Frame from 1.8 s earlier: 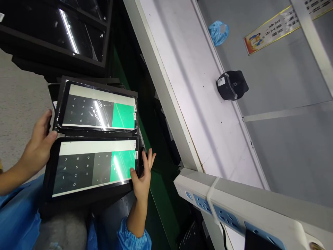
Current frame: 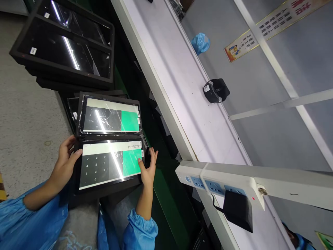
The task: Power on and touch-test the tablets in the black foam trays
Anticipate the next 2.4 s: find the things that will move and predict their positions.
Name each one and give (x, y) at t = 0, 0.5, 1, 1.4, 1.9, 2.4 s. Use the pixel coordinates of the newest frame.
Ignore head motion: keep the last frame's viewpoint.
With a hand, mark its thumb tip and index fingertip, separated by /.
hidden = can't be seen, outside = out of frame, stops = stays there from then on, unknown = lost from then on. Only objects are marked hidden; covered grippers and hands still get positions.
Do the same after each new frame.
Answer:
left hand: (78, 148)/(73, 135) (84, 146)/(75, 131) (83, 145)/(75, 131) (81, 145)/(75, 132) stops
right hand: (142, 159)/(150, 148) (147, 159)/(150, 152) (143, 160)/(148, 151) (143, 160)/(147, 151) (143, 159)/(146, 151) (120, 181)/(115, 173)

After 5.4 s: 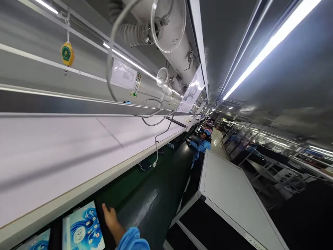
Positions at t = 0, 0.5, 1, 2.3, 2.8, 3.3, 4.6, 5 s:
black foam tray with two tablets: (60, 233) (39, 235) (12, 238) stops

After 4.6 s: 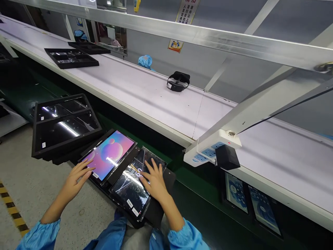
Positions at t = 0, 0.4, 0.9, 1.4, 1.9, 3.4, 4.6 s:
black foam tray with two tablets: (124, 172) (123, 171) (123, 171) (121, 168) (122, 171) (126, 182) (126, 178)
left hand: (89, 173)/(94, 168) (84, 154)/(84, 153) (111, 138)/(115, 133) (119, 130)/(122, 129) (120, 129)/(122, 132) (118, 139)/(120, 140) (104, 162)/(112, 155)
right hand: (142, 178)/(139, 174) (162, 191)/(167, 182) (161, 189)/(169, 186) (137, 198)/(145, 193) (138, 156)/(140, 150) (164, 227)/(174, 229) (135, 209)/(153, 226)

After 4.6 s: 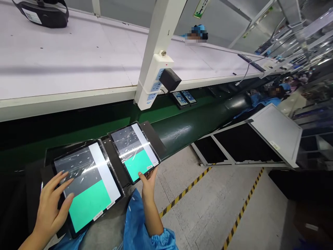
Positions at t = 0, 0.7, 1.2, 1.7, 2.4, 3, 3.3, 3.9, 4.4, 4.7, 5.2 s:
black foam tray with two tablets: (113, 167) (118, 167) (119, 165) (114, 163) (108, 164) (104, 166) (106, 165) (107, 165) (108, 165) (108, 166) (109, 168)
left hand: (75, 192)/(75, 177) (134, 129)/(130, 128) (103, 132)/(106, 131) unknown
right hand: (142, 170)/(157, 161) (150, 169)/(158, 161) unknown

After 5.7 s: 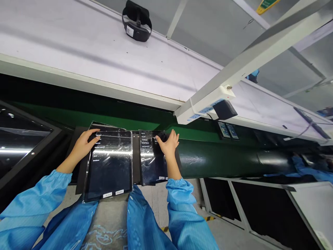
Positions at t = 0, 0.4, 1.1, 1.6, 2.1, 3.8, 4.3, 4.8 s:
black foam tray with two tablets: (136, 160) (137, 159) (137, 161) (137, 160) (136, 159) (218, 164) (204, 133) (197, 128)
left hand: (98, 137)/(99, 130) (98, 135)/(99, 130) (96, 133)/(99, 130) (98, 133)/(99, 130) (79, 177)/(77, 163) (197, 154)/(195, 158) (194, 126)/(193, 128) (172, 158)/(170, 157)
right hand: (157, 136)/(171, 129) (160, 134)/(172, 128) (154, 141)/(154, 134) (159, 149)/(158, 142) (153, 185)/(150, 179) (260, 177)/(243, 177) unknown

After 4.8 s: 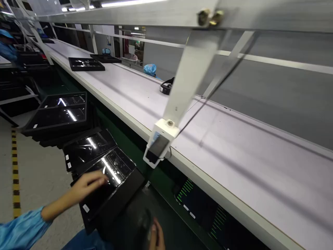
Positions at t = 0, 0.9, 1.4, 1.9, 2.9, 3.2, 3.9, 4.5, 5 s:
black foam tray with two tablets: (107, 186) (89, 160) (93, 159) (90, 156) (94, 153) (95, 152) (90, 152) (91, 152) (94, 158)
left hand: (104, 178)/(109, 182) (110, 142)/(117, 139) (68, 141)/(73, 140) (71, 140)/(76, 134) (79, 136)/(86, 128) (73, 141)/(84, 133) (95, 129)/(102, 128) (100, 126)/(105, 126) unknown
right hand: (156, 226)/(154, 220) (123, 167)/(129, 168) (115, 188)/(127, 188) (98, 167)/(105, 160) (99, 179)/(113, 186) (84, 184)/(94, 200) (90, 165)/(101, 165) (96, 177)/(107, 185) (84, 193)/(96, 206)

